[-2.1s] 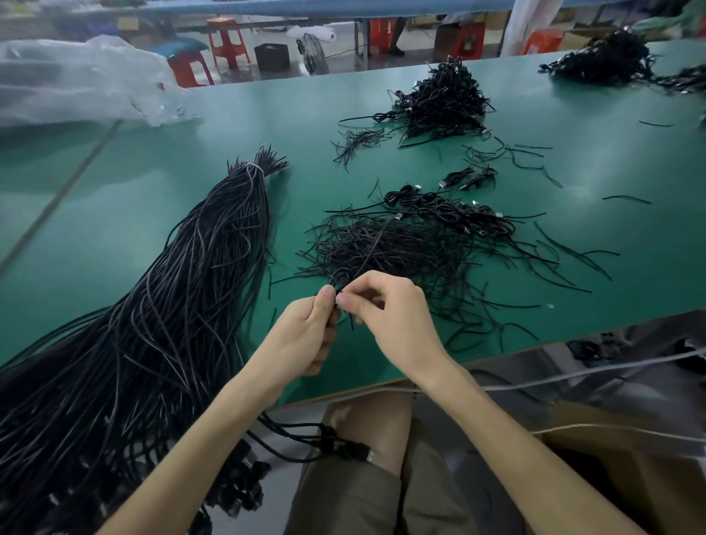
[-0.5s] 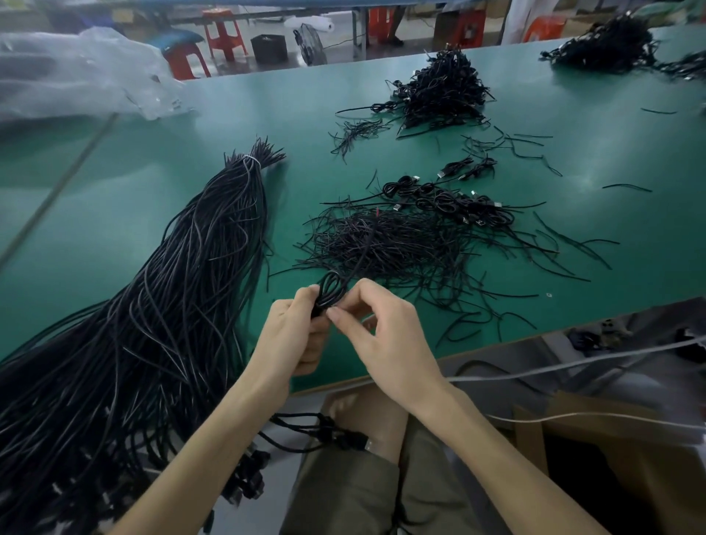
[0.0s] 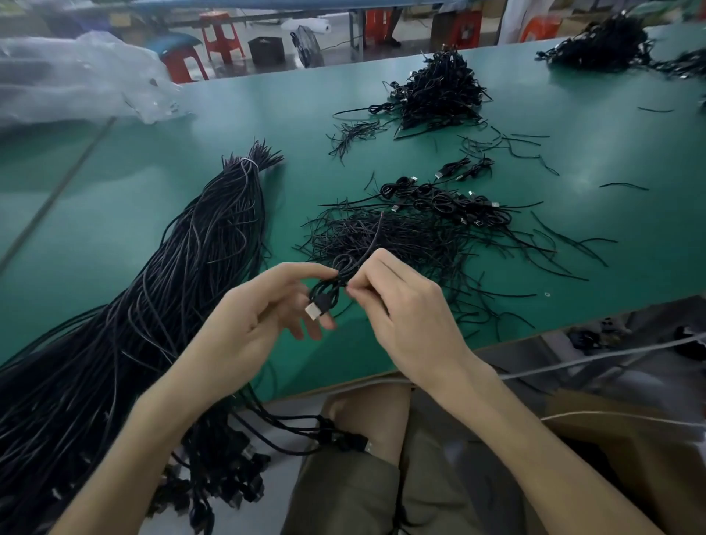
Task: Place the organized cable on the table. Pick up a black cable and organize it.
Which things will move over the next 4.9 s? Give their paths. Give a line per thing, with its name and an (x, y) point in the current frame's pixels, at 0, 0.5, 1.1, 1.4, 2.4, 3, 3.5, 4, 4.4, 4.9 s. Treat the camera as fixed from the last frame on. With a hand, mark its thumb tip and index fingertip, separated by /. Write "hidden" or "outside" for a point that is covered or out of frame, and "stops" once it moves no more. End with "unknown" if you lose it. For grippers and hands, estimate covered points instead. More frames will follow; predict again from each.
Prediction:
black USB cable: (331, 289) (333, 277) (331, 302) (319, 317) hidden hidden hidden hidden hidden hidden
black USB cable: hidden hidden hidden hidden (293, 273) (345, 291) (328, 220) (331, 301) (358, 281) (315, 305)
left hand: (300, 292)/(331, 273) (327, 247)/(326, 289) (335, 282)/(322, 312) (326, 285)/(304, 332) (304, 303)/(289, 312) (322, 291)/(315, 306) (213, 222)/(266, 211) (222, 211)/(232, 236) (343, 326)/(350, 334) (298, 234)/(292, 310)
right hand: (355, 281)/(363, 290) (345, 282)/(355, 292) (350, 293)/(356, 301) (354, 303)/(349, 319) (330, 304)/(309, 260) (380, 278)/(384, 299) (441, 257)/(434, 286) (428, 305)/(431, 326) (423, 252)/(416, 285) (348, 317)/(364, 345)

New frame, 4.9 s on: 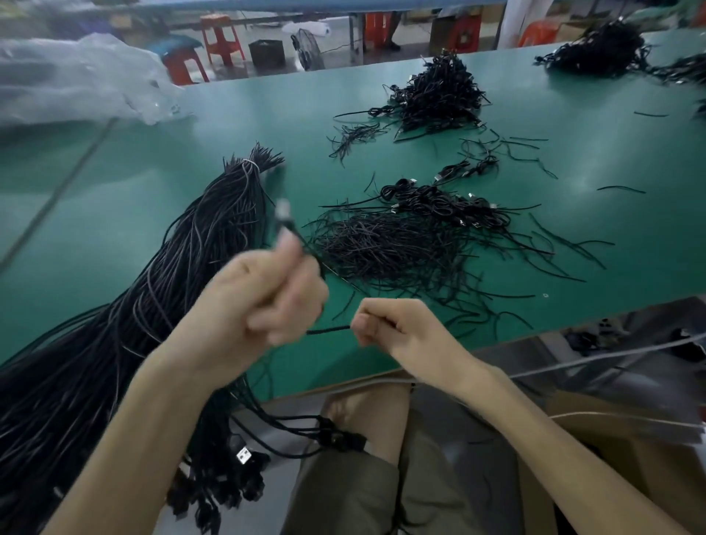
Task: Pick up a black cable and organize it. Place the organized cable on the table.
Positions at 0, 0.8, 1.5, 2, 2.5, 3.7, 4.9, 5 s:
black USB cable: (318, 303) (310, 277) (306, 277) (315, 288) (328, 289) (348, 306) (339, 274) (346, 276)
left hand: (302, 233)/(297, 308) (299, 229)/(300, 300) (293, 242)/(340, 256) (310, 256)/(359, 282) (342, 294)/(361, 302) (344, 309)/(319, 332) (337, 268)/(336, 303) (346, 270)/(345, 306)
right hand: (349, 317)/(365, 344) (332, 298)/(349, 327) (319, 288)/(306, 306) (318, 312)/(311, 279) (334, 325)/(331, 294) (348, 312)/(346, 297) (376, 270)/(379, 276) (371, 280)/(372, 288)

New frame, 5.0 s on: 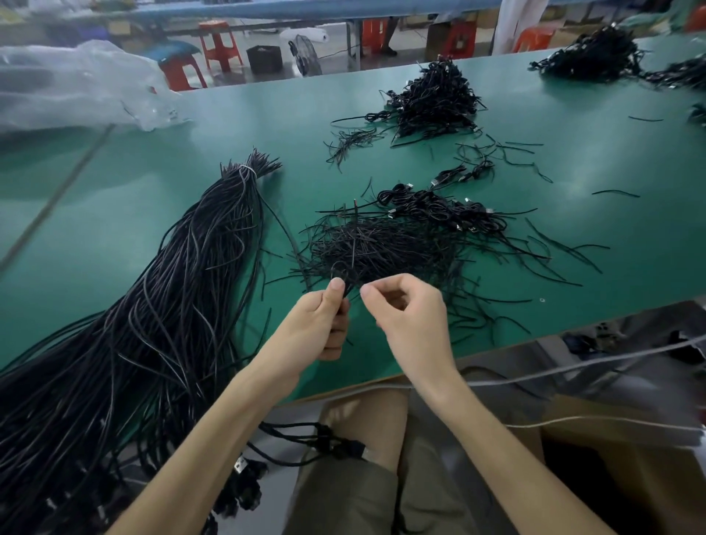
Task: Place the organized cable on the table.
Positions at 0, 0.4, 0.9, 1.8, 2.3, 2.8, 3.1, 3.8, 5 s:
black USB cable: (341, 282) (337, 287) (363, 311) (330, 302) (323, 313) (326, 324) (348, 306) (340, 277) (336, 326)
left hand: (340, 276)/(339, 312) (334, 274)/(339, 311) (357, 301)/(331, 343) (322, 293)/(311, 335) (326, 301)/(298, 339) (337, 307)/(305, 350) (333, 304)/(352, 307) (359, 297)/(344, 284) (344, 286)/(339, 338)
right hand: (365, 286)/(367, 294) (359, 303)/(362, 312) (327, 338)/(318, 297) (335, 315)/(336, 312) (331, 324)/(347, 319) (339, 333)/(351, 349) (367, 303)/(378, 326) (360, 297)/(364, 311) (355, 304)/(365, 323)

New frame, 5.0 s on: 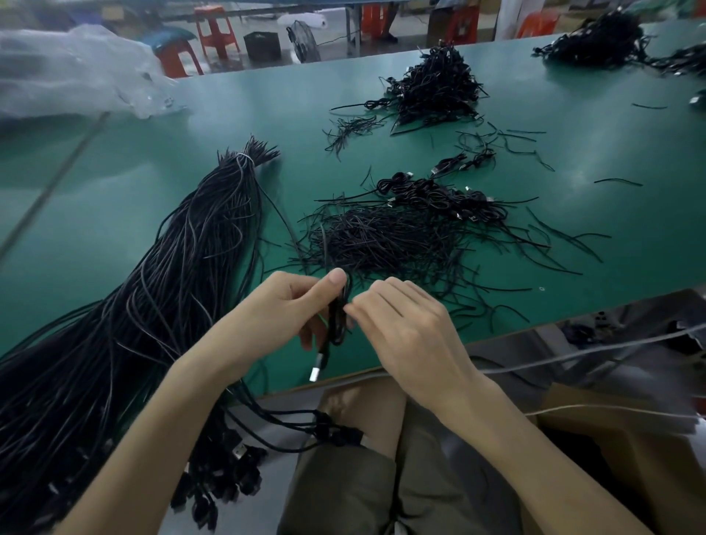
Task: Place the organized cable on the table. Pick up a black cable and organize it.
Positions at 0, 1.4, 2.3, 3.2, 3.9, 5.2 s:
black USB cable: (336, 314) (464, 193) hidden hidden hidden hidden
black USB cable: hidden (303, 292) (345, 272) (328, 289) (310, 254) (306, 277)
left hand: (345, 274)/(339, 327) (300, 317)/(267, 324) (297, 284)/(307, 301) (213, 216)/(216, 234) (289, 232)/(332, 218) (307, 263)/(339, 255)
right hand: (356, 292)/(366, 311) (405, 205)/(405, 194) (416, 249)/(399, 264) (433, 300)/(438, 328) (361, 281)/(358, 321) (333, 262)/(330, 302)

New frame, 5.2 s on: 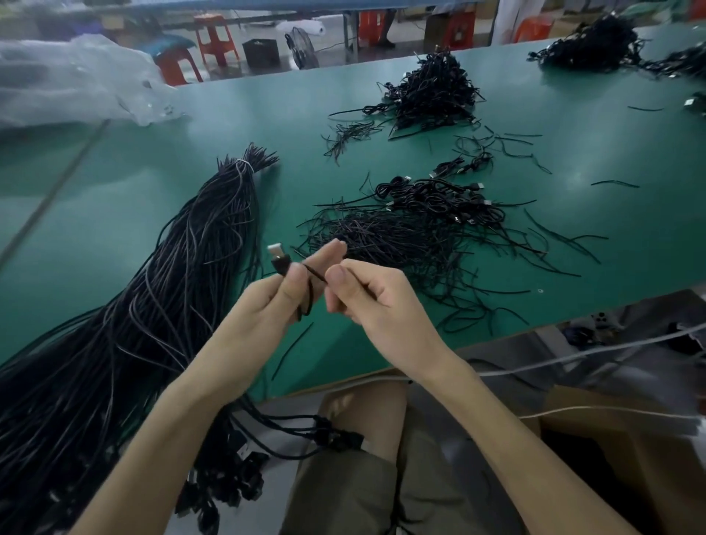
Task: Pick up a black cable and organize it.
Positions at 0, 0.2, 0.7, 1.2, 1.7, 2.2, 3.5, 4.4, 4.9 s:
black USB cable: (307, 281) (293, 284) (300, 286) (301, 277) (290, 274) (326, 284) (344, 305) (338, 344) (345, 296)
left hand: (307, 267)/(339, 258) (283, 240)/(342, 241) (317, 299)/(311, 286) (289, 235)/(339, 246) (291, 235)/(307, 284) (351, 293)/(372, 306) (339, 300)/(338, 324) (335, 340)/(324, 366) (339, 289)/(324, 319)
right hand: (333, 266)/(330, 306) (309, 300)/(319, 339) (325, 268)/(336, 286) (328, 285)/(330, 326) (312, 315)/(312, 300) (335, 321)/(323, 276) (337, 336)/(337, 301) (371, 344)/(345, 343) (361, 295)/(341, 282)

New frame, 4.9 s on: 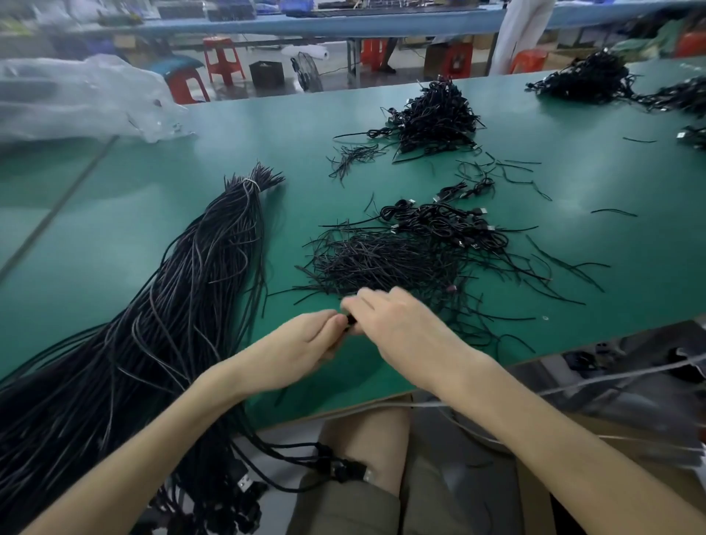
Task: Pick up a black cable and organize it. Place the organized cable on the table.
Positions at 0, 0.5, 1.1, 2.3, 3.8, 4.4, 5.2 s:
black USB cable: (350, 320) (307, 289) (309, 292) (331, 309) (317, 312) (332, 309) (356, 317)
left hand: (344, 312)/(328, 343) (304, 286)/(305, 306) (306, 288)/(308, 309) (323, 305)/(300, 327) (311, 301)/(283, 329) (325, 291)/(325, 334) (339, 310)/(339, 311)
right hand: (365, 318)/(345, 305) (370, 264)/(378, 260) (388, 272)/(389, 281) (311, 320)/(319, 286) (317, 322)/(310, 328) (347, 302)/(351, 321) (343, 321)/(345, 331)

